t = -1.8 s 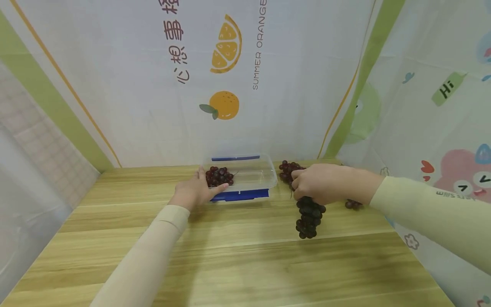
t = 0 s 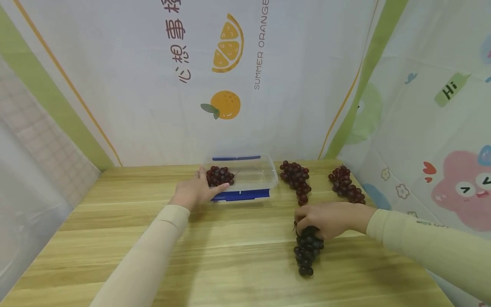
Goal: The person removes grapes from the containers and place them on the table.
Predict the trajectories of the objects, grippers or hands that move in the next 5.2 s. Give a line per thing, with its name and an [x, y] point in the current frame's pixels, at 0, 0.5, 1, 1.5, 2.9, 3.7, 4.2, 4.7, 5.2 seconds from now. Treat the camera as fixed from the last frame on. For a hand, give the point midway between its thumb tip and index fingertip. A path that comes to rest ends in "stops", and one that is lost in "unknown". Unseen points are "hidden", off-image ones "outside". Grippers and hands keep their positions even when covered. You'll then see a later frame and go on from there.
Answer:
red grape bunch: [220, 177] [220, 177] [220, 177] [220, 177] [219, 178] [220, 181] [220, 181] [233, 181] [242, 178]
right hand: [304, 235] [307, 237] [302, 227] [282, 188] [215, 182] [216, 183] [218, 184] [234, 178] [238, 174]

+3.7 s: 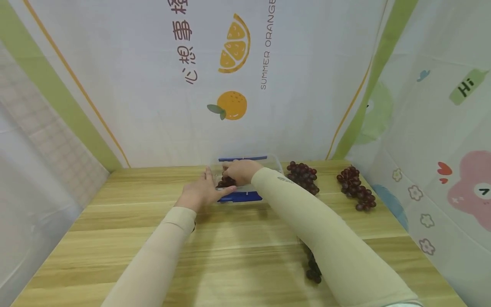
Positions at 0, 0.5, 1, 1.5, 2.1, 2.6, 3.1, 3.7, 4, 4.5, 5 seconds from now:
red grape bunch: [226, 182] [227, 182] [239, 182] [249, 179] [248, 170] [252, 164] [259, 161] [264, 161] [267, 162] [284, 164] [300, 160]
right hand: [223, 184] [224, 185] [240, 179] [244, 175] [244, 162] [249, 154] [254, 150] [259, 148] [262, 149] [282, 150] [297, 145]

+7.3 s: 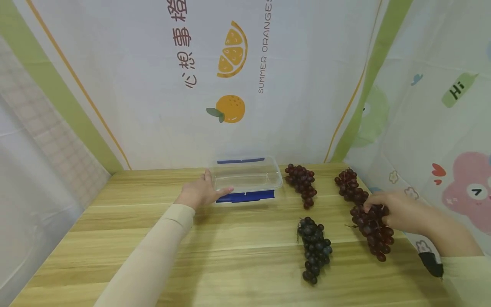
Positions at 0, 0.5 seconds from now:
red grape bunch: [374, 229] [381, 237]
right hand: [373, 216] [383, 222]

